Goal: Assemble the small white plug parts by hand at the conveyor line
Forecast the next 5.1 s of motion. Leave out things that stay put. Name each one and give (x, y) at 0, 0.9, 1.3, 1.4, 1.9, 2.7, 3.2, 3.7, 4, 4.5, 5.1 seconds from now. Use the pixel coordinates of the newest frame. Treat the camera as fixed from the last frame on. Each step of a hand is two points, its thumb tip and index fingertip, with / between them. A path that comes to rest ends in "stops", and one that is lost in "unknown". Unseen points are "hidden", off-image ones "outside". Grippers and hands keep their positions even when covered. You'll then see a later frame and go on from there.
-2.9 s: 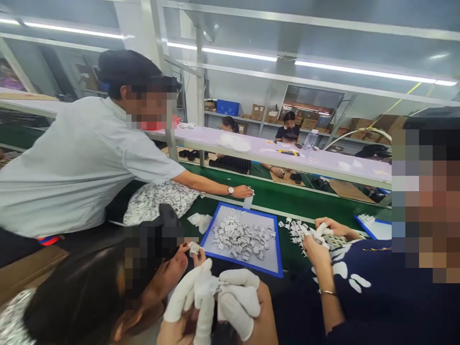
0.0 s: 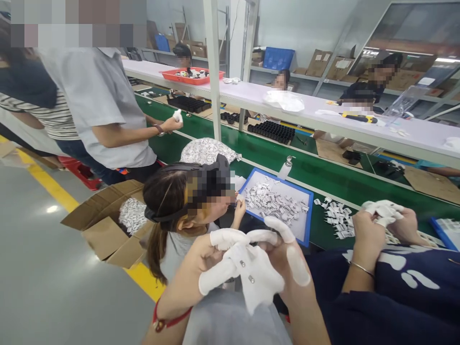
white two-pin plug: (238, 260) (255, 239) (256, 241) (256, 243) (268, 268) hidden hidden hidden hidden hidden hidden
white wiping cloth: (259, 285) (281, 270) (272, 263) (271, 265) (286, 299) hidden hidden hidden hidden hidden hidden
left hand: (242, 270)/(253, 244) (264, 240)/(257, 223) (265, 240)/(255, 228) (265, 246)/(254, 230) (270, 272)/(265, 251) unknown
right hand: (282, 248)/(259, 245) (273, 260)/(284, 269) (272, 253)/(270, 248) (271, 256)/(270, 248) (282, 285)/(281, 276) unknown

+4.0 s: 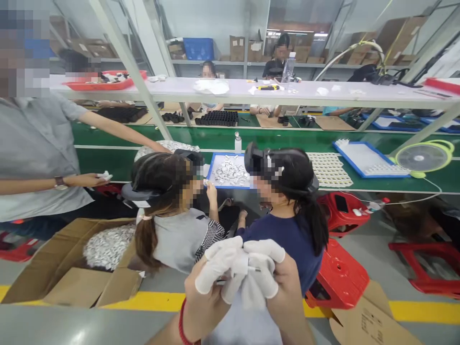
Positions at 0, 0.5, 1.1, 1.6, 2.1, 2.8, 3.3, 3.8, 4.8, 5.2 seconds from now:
white two-pin plug: (241, 264) (239, 264) (240, 255) (249, 269) (244, 265) (241, 262) (236, 246) (229, 265) (221, 271) (225, 254)
white wiping cloth: (252, 287) (250, 289) (281, 276) (268, 302) (249, 290) (246, 293) (267, 276) (249, 292) (235, 297) (258, 259)
left hand: (240, 265)/(249, 250) (240, 266)/(243, 250) (239, 260)/(234, 236) (250, 267)/(246, 255) (246, 264)/(252, 263) (241, 264)/(248, 259) (235, 244)/(237, 231) (225, 266)/(236, 256) (220, 271)/(236, 265) (225, 255)/(234, 257)
right hand: (251, 259)/(236, 257) (246, 263)/(235, 257) (280, 256)/(283, 260) (264, 303)/(263, 295) (252, 275)/(250, 261) (247, 268)/(245, 254) (264, 259)/(270, 265) (245, 271)/(236, 274) (227, 285)/(227, 283) (255, 243)/(255, 250)

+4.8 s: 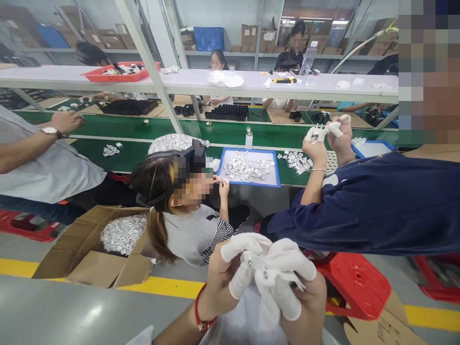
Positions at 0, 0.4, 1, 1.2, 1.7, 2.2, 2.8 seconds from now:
white two-pin plug: (255, 265) (257, 249) (274, 267) (272, 252) (262, 233) (245, 207) (243, 184)
white wiping cloth: (271, 291) (290, 255) (295, 263) (302, 234) (282, 246) (270, 222) (252, 192)
left hand: (255, 265)/(270, 260) (258, 249)/(266, 252) (273, 268)/(284, 257) (270, 252)/(273, 243) (263, 239)/(257, 233) (250, 214)/(245, 199) (243, 186)/(246, 180)
right hand: (261, 279)/(263, 277) (288, 239)/(285, 246) (282, 246)/(277, 249) (299, 225)/(299, 223) (284, 236)/(282, 230) (277, 214)/(273, 219) (250, 194)/(244, 180)

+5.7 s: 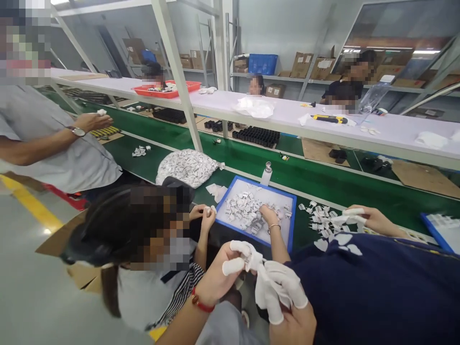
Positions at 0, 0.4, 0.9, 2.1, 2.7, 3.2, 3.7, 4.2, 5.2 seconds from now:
white two-pin plug: (254, 260) (256, 321) outside outside outside outside outside outside outside
white wiping cloth: (266, 288) outside outside outside outside outside outside outside outside
left hand: (250, 262)/(248, 257) (259, 344)/(250, 311) outside outside unknown
right hand: (264, 275)/(264, 265) (259, 329)/(260, 295) outside (273, 299)/(271, 278) (278, 254)/(286, 265) unknown

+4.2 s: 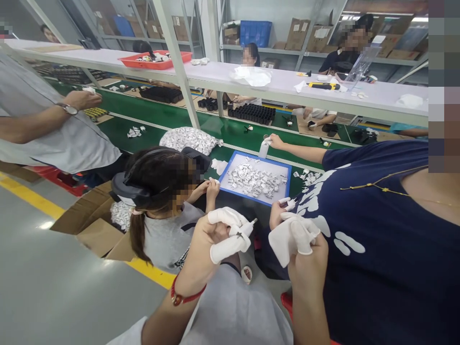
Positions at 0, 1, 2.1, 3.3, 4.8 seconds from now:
white two-pin plug: (244, 231) (246, 227) (258, 225) (231, 206) (241, 235)
white wiping cloth: (284, 241) (271, 256) (278, 247) (275, 242) (260, 254)
left hand: (252, 251)/(237, 232) (242, 221)/(240, 213) (264, 225)/(255, 223) (236, 202)/(231, 200) (253, 239)/(245, 235)
right hand: (290, 219)/(284, 219) (271, 254)/(277, 248) (282, 249)/(283, 246) (294, 240)/(289, 239) (262, 252)/(259, 238)

